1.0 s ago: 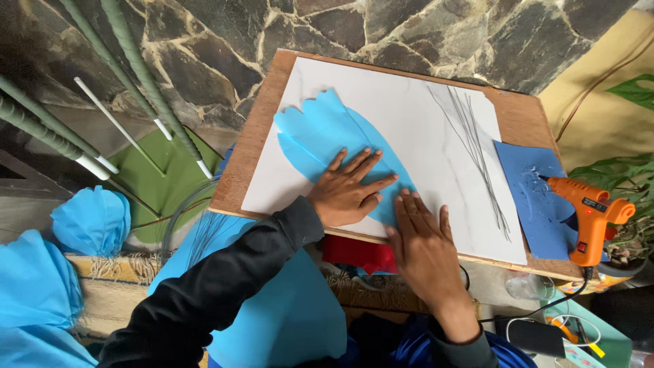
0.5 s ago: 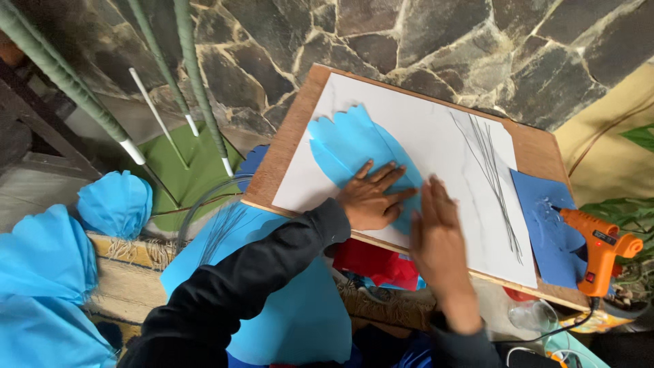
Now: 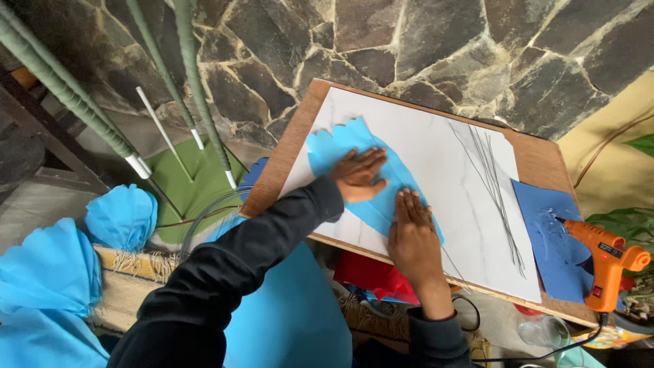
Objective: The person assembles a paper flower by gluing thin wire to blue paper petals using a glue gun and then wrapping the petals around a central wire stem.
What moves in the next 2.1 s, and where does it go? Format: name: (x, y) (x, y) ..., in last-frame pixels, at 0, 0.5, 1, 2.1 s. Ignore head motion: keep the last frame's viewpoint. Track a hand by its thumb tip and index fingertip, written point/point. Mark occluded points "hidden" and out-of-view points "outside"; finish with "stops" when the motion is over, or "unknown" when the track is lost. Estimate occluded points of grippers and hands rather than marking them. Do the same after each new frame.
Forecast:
left hand: (385, 185)/(385, 161) (369, 157)/(368, 135) (363, 140)/(355, 115) (336, 179)/(319, 156)

